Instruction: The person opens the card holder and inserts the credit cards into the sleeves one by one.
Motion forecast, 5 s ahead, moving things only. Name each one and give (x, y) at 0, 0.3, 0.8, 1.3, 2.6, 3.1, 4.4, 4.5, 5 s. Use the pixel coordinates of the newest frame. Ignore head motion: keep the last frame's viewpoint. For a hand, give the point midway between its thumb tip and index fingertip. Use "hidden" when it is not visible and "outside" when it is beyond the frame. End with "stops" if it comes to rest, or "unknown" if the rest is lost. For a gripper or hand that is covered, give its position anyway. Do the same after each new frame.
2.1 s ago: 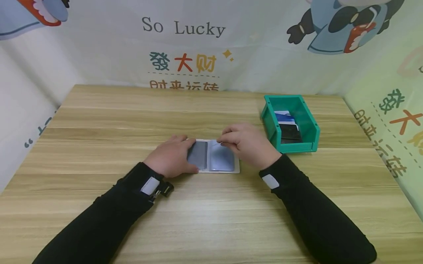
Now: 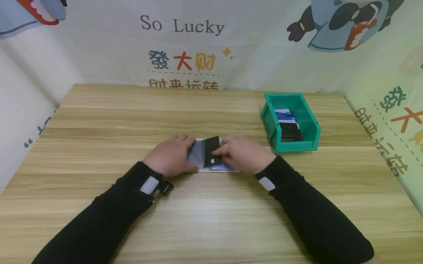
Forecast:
black credit card: (213, 151) (210, 152) (207, 153) (205, 154) (199, 153) stops
right hand: (213, 155) (211, 157) (208, 159) (207, 159) (202, 161) (200, 161) (276, 115) (275, 117) (274, 125)

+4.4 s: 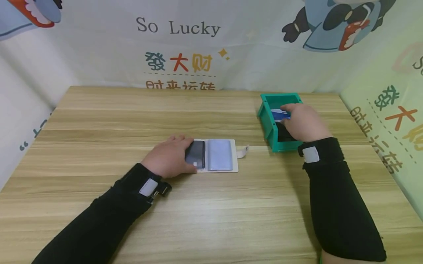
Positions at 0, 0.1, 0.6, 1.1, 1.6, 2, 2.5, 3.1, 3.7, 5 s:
black credit card: (282, 130) (282, 130) (280, 127) (279, 126) (280, 124) (282, 126) (284, 118) (277, 105) (238, 120) (202, 139)
right hand: (272, 115) (271, 116) (270, 125) (272, 126) (274, 123) (274, 122) (280, 114) (274, 99) (238, 112) (214, 144)

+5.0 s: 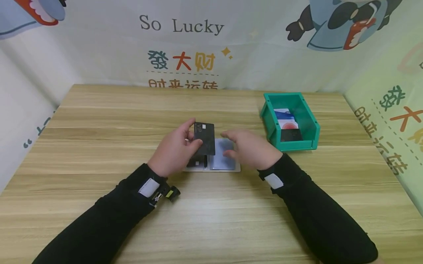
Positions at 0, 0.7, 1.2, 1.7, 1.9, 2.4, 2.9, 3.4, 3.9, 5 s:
black credit card: (205, 139) (201, 150) (203, 152) (205, 153) (206, 153) (210, 154) (213, 155) (217, 155) stops
left hand: (195, 130) (194, 139) (196, 142) (197, 144) (197, 144) (200, 147) (201, 149) (203, 150) stops
right hand: (216, 143) (221, 155) (221, 155) (220, 157) (220, 158) (219, 157) (219, 158) (219, 157) (217, 154) (215, 143)

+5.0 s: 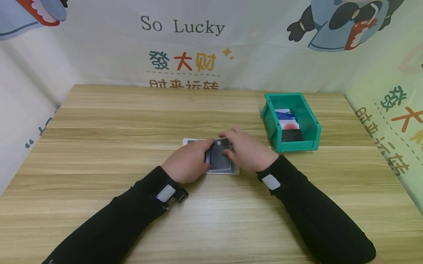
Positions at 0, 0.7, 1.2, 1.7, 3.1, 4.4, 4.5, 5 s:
black credit card: (221, 155) (219, 153) (220, 152) (205, 157) hidden hidden hidden hidden
left hand: (206, 150) (209, 154) (196, 150) (199, 154) (196, 150) (207, 157) stops
right hand: (216, 144) (220, 146) (221, 144) (212, 144) (207, 162) (208, 163) (210, 161) (260, 121)

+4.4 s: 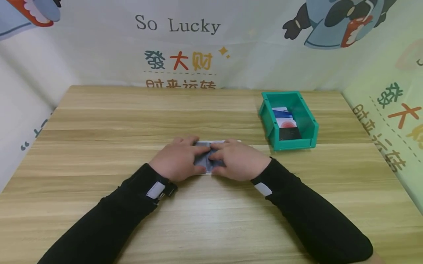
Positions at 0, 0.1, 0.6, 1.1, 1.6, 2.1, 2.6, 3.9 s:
black credit card: (290, 133) (290, 133) (290, 133) (290, 133) (282, 133) (282, 132) (281, 130) (286, 131)
right hand: (206, 162) (207, 161) (257, 120) (273, 118) (271, 124) (273, 131) (275, 130) (274, 122)

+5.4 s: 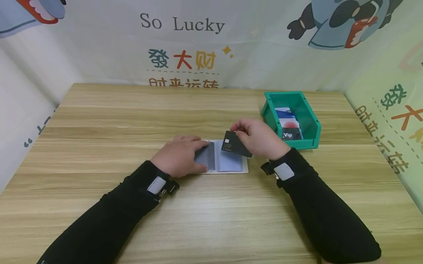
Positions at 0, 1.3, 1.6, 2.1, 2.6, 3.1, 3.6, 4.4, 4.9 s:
black credit card: (236, 144) (225, 154) (222, 156) (223, 159) (222, 162) (220, 161) (215, 158) (214, 157) (211, 156)
right hand: (227, 132) (217, 143) (211, 152) (215, 157) (216, 161) (214, 156) (212, 161) (210, 159) (214, 158)

